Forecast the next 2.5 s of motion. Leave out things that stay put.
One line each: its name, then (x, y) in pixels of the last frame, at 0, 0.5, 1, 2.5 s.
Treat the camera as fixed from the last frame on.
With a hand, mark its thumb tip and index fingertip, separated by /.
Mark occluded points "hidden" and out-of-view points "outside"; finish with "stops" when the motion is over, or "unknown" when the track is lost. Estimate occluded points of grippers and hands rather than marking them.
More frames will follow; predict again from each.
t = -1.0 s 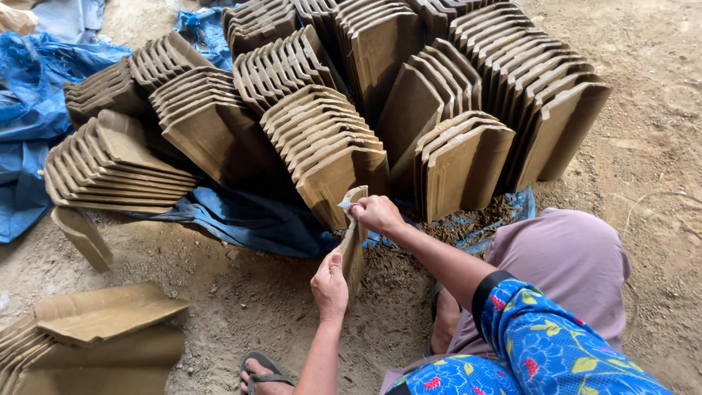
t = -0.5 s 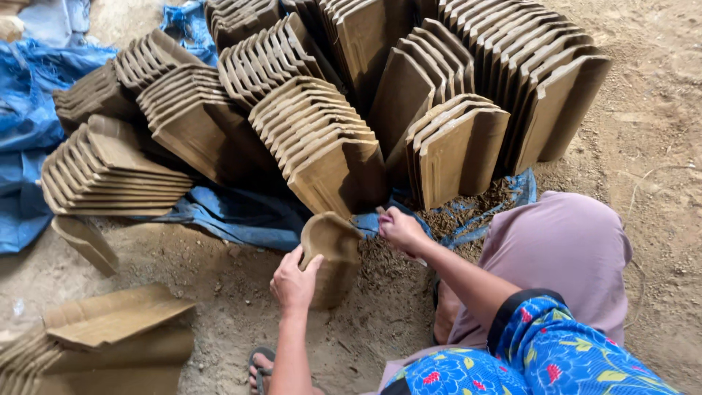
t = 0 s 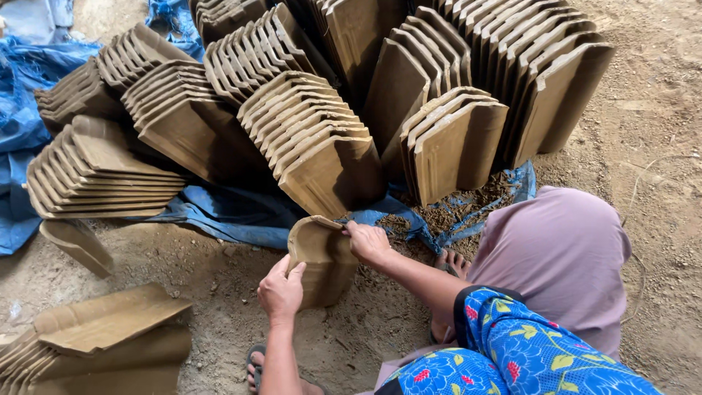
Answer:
brown clay roof tile: (322, 261) (306, 271) (302, 275) (337, 290)
small pink-handled knife: (347, 226) (361, 234) (320, 265) (331, 222)
left hand: (302, 266)/(290, 255) (276, 283)/(262, 275) (281, 284)/(269, 275) (299, 298)/(307, 303)
right hand: (350, 232)/(353, 236) (360, 231)/(359, 244) (309, 244)/(317, 253) (329, 243)/(332, 215)

